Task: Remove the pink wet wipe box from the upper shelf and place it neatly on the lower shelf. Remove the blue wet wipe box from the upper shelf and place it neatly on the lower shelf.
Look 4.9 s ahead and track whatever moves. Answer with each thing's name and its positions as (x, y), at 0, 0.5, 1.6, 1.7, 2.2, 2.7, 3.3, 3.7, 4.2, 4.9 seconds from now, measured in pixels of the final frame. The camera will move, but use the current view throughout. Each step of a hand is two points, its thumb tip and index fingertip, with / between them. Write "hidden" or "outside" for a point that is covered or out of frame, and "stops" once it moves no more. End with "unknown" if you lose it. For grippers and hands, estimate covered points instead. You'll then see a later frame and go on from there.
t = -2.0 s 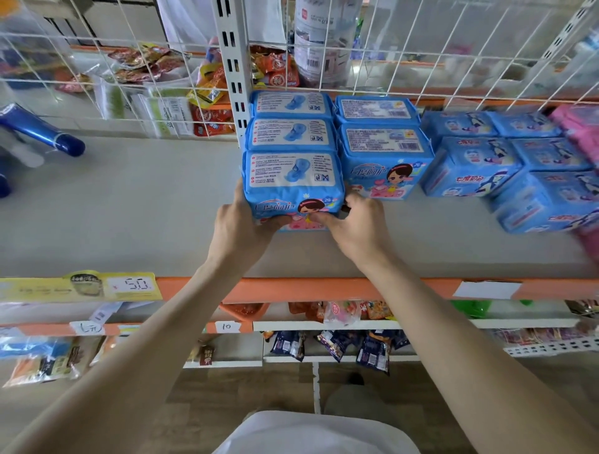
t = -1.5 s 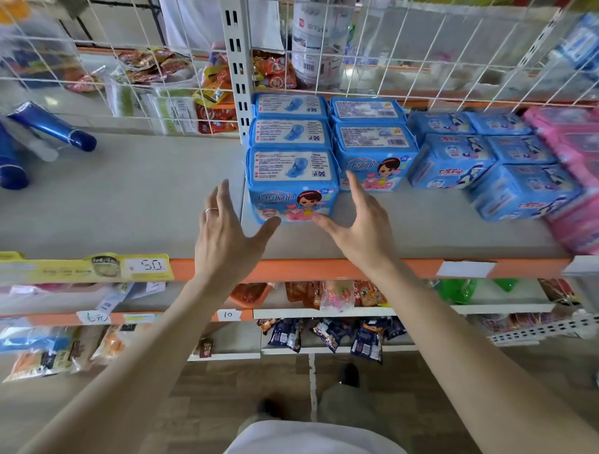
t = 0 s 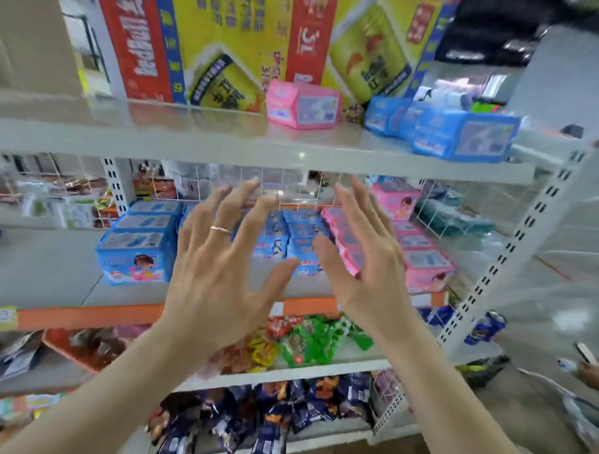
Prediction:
blue wet wipe pack: (465, 135) (465, 135) (479, 130) (476, 130) (488, 108) (448, 74) (361, 64) (330, 82) (335, 142) (355, 228)
left hand: (290, 259)/(269, 201) (283, 97)/(266, 45) (472, 149)/(448, 102) (474, 150)/(448, 103) (468, 134)/(457, 72) (437, 87)/(426, 66) (333, 70)/(313, 28) (305, 97)/(302, 60) (302, 147)/(302, 114) (327, 262)/(313, 214)
right hand: (315, 237)/(338, 187) (320, 104)/(350, 49) (502, 128)/(530, 99) (509, 125)/(533, 101) (549, 87)/(516, 112) (489, 71)/(490, 61) (397, 85)/(393, 58) (373, 87)/(370, 71) (369, 152)/(373, 129) (380, 256)/(389, 217)

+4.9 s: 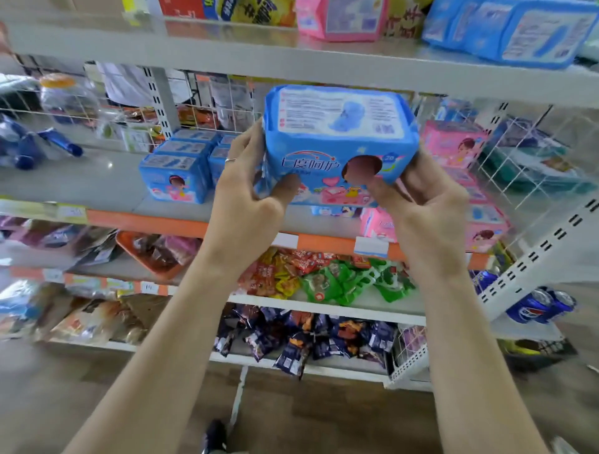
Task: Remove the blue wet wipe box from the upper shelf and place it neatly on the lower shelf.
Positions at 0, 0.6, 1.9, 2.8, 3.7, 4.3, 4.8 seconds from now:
blue wet wipe pack: (339, 145) (248, 176) (219, 185) (227, 186) (231, 182) stops
left hand: (297, 178)/(290, 123) (210, 198)/(198, 158) (195, 195)/(188, 172) (206, 198)/(191, 176) (205, 193)/(204, 171) (204, 186)/(206, 173) (203, 198)/(199, 170)
right hand: (366, 181)/(391, 137) (279, 197)/(295, 159) (235, 192)/(240, 179) (243, 198)/(254, 185) (243, 200)/(262, 175) (246, 196)/(257, 176) (229, 195)/(255, 169)

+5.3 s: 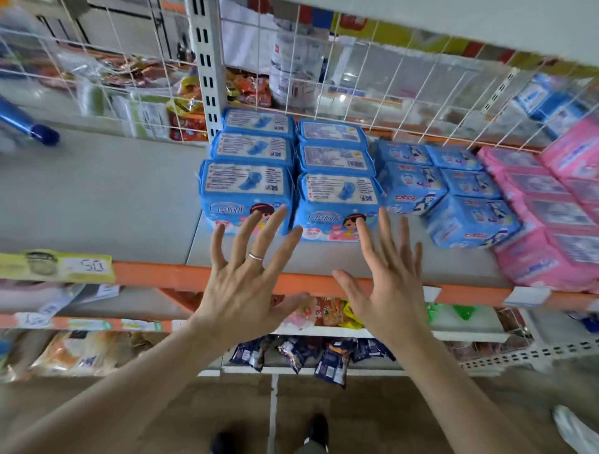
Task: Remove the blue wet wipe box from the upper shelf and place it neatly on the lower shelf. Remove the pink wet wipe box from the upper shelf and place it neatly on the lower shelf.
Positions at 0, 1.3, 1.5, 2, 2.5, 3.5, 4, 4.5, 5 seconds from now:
left hand: (307, 286)/(294, 224) (508, 365)/(470, 290) (549, 381)/(508, 297) (591, 394)/(542, 297) outside outside outside outside outside
right hand: (337, 268)/(364, 217) (559, 364)/(569, 279) (598, 372)/outside outside outside outside outside outside outside

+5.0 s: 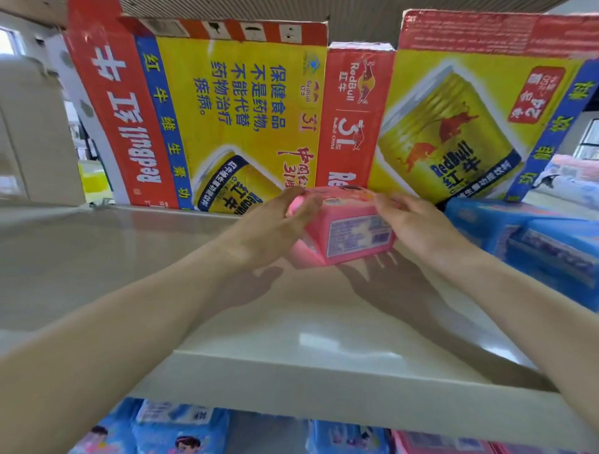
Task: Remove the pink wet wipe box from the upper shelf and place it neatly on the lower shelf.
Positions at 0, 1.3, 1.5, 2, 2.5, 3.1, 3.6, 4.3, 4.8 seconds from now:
pink wet wipe pack: (343, 226) outside outside outside outside outside (439, 399) (414, 336) (425, 334)
left hand: (318, 194)/(312, 188) outside outside unknown
right hand: (372, 191)/(373, 195) outside outside unknown

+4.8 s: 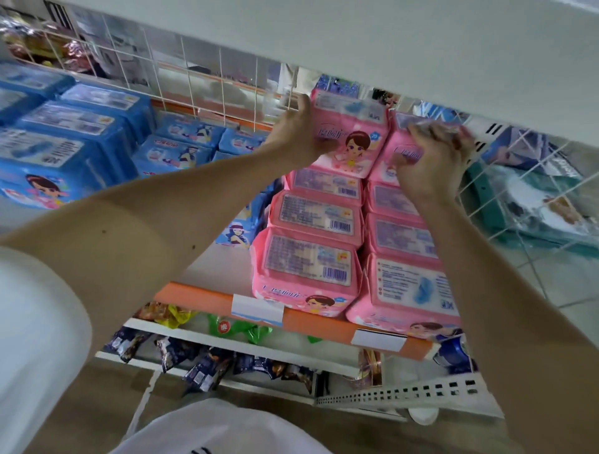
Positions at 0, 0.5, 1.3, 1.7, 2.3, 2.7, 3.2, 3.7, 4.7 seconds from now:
left hand: (337, 144)/(312, 112) (344, 315)/(330, 224) (335, 303)/(335, 241) (271, 280)/(263, 215) (155, 195)/(157, 126) (168, 186)/(193, 129) (188, 187)/(178, 129) (188, 181)/(177, 123) (11, 219)/(8, 136)
right hand: (396, 153)/(413, 127) (423, 242)/(433, 223) (421, 254)/(423, 243) (278, 250)/(304, 200) (186, 240)/(216, 163) (169, 226)/(216, 164) (202, 222)/(220, 163) (196, 223)/(216, 160) (6, 220)/(43, 123)

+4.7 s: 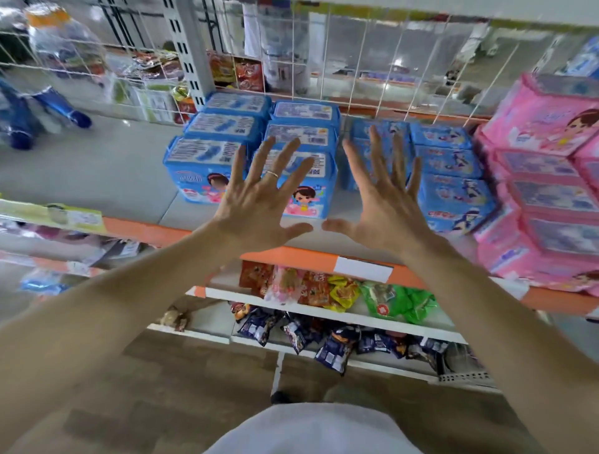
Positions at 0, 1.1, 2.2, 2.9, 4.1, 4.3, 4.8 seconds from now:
left hand: (310, 224)/(306, 155) (216, 195)/(225, 129) (233, 182)/(224, 126) (233, 183)/(222, 126) (227, 183)/(220, 135) (229, 189)/(225, 140) (230, 212)/(222, 150)
right hand: (319, 224)/(349, 140) (278, 192)/(303, 138) (251, 187)/(270, 136) (298, 109)/(317, 120) (239, 177)/(264, 132) (235, 183)/(263, 136) (245, 215)/(275, 153)

